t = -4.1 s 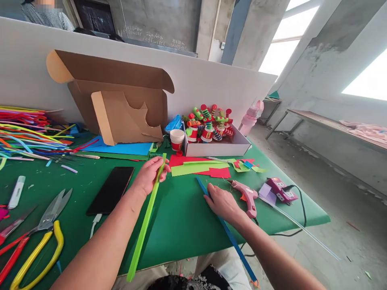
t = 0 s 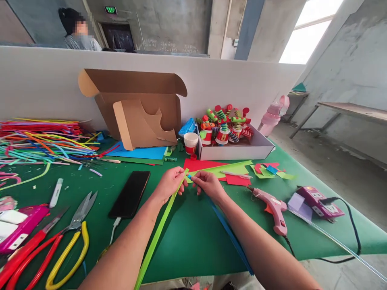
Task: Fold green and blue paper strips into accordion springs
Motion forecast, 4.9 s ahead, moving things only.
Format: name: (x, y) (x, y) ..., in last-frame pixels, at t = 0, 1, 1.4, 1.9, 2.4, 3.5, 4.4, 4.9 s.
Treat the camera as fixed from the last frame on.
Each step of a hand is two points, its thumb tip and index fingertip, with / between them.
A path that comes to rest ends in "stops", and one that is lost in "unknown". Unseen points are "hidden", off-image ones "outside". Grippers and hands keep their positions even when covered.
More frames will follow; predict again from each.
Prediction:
long green paper strip: (161, 227) (161, 232) (161, 233) (161, 234) (170, 236) (193, 221) (197, 227) (196, 227)
long blue paper strip: (224, 224) (220, 224) (220, 225) (220, 226) (221, 227) (250, 183) (243, 170) (231, 166)
left hand: (191, 172)/(187, 177) (195, 176)/(193, 179) (195, 177)/(194, 178) (196, 177)/(195, 178) (195, 175)/(193, 182) (191, 168)/(188, 170) (197, 171)/(194, 175) (193, 169)/(193, 174)
right hand: (189, 176)/(194, 181) (192, 174)/(197, 180) (191, 175)/(197, 180) (192, 173)/(198, 180) (191, 175)/(197, 181) (192, 174)/(190, 174) (195, 172)/(198, 175) (195, 172)/(196, 177)

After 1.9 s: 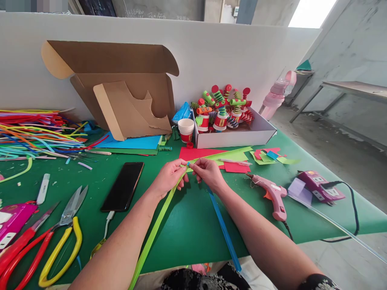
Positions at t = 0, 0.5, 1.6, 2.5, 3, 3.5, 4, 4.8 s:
long green paper strip: (157, 226) (166, 227) (190, 212) (194, 217) (193, 217) (198, 218) (198, 219) (166, 216)
long blue paper strip: (218, 216) (220, 217) (252, 171) (244, 157) (230, 153) (240, 156) (241, 156) (240, 151)
left hand: (192, 166)/(191, 168) (191, 164)/(189, 172) (186, 156)/(184, 159) (192, 160)/(190, 164) (188, 157)/(189, 163) (188, 165)/(195, 164) (191, 166)/(198, 167) (195, 165)/(190, 165)
right hand: (187, 163)/(195, 169) (186, 164)/(194, 170) (187, 163)/(185, 163) (191, 161)/(194, 164) (190, 161)/(193, 166) (195, 159)/(198, 164) (196, 160)/(198, 163) (193, 166)/(197, 167)

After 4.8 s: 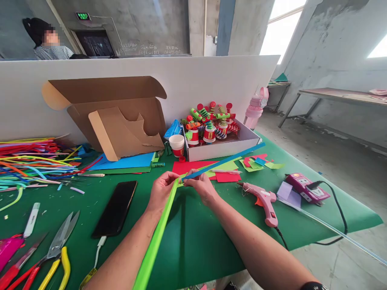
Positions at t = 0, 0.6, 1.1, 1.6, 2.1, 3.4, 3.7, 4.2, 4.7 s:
long green paper strip: (158, 234) (133, 152) (133, 153) (111, 173) (113, 170) (143, 152) (150, 157) (166, 168) (167, 167)
long blue paper strip: (224, 161) (221, 159) (219, 160) (201, 153) (205, 152) (199, 154) (200, 153) stops
right hand: (183, 180)/(187, 180) (184, 183)/(188, 183) (184, 183)/(187, 183) (175, 183)/(179, 184) (174, 180)/(180, 186) (180, 176)/(185, 180) (180, 175)/(185, 180) stops

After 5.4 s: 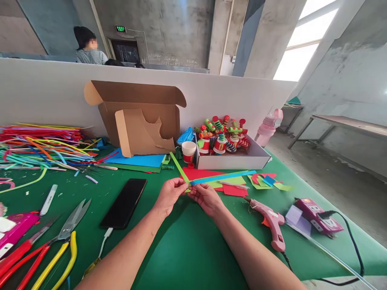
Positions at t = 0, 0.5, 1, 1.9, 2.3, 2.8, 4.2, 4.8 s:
long green paper strip: (180, 168) (178, 169) (179, 169) (186, 165) (191, 165) (225, 173) (242, 208) (209, 204)
long blue paper strip: (223, 177) (208, 236) (187, 237) (128, 203) (139, 171) (172, 140) (180, 150) (188, 158)
left hand: (193, 183)/(188, 187) (193, 184)/(188, 189) (193, 182)/(191, 185) (193, 182)/(189, 185) (194, 190)/(191, 189) (188, 182)/(183, 183) (194, 185)/(186, 188) (199, 189)/(195, 188)
right hand: (193, 182)/(193, 186) (189, 186)/(190, 188) (192, 180)/(193, 184) (190, 183)/(192, 184) (193, 180)/(193, 185) (202, 178)/(198, 177) (189, 184)/(189, 187) (193, 180)/(195, 187)

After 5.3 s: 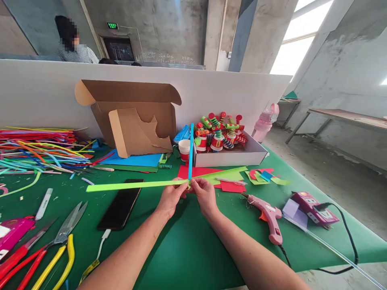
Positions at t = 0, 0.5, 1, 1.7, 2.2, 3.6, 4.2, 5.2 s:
long green paper strip: (137, 185) (135, 193) (136, 191) (138, 190) (142, 180) (177, 239) (162, 243) (127, 219)
long blue paper strip: (191, 153) (194, 151) (208, 148) (207, 151) (200, 146) (142, 169) (155, 166) (207, 165)
right hand: (190, 178)/(191, 183) (187, 181)/(189, 184) (187, 180)/(187, 185) (186, 183)/(188, 188) (188, 183)/(191, 180) (185, 184)/(186, 183) (188, 181)/(189, 181) (188, 182)/(191, 185)

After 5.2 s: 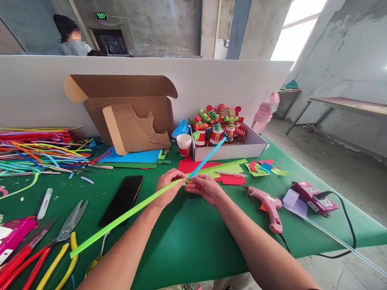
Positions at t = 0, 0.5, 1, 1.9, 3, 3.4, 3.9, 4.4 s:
long green paper strip: (128, 215) (212, 230) (186, 229) (186, 230) (219, 227) (218, 229) (195, 231) (206, 225)
long blue paper strip: (207, 159) (220, 159) (226, 171) (229, 173) (214, 154) (214, 157) (225, 158) (232, 161)
right hand: (188, 176)/(191, 179) (194, 170)/(196, 174) (191, 172)/(193, 174) (191, 172)/(195, 175) (185, 180)/(189, 180) stops

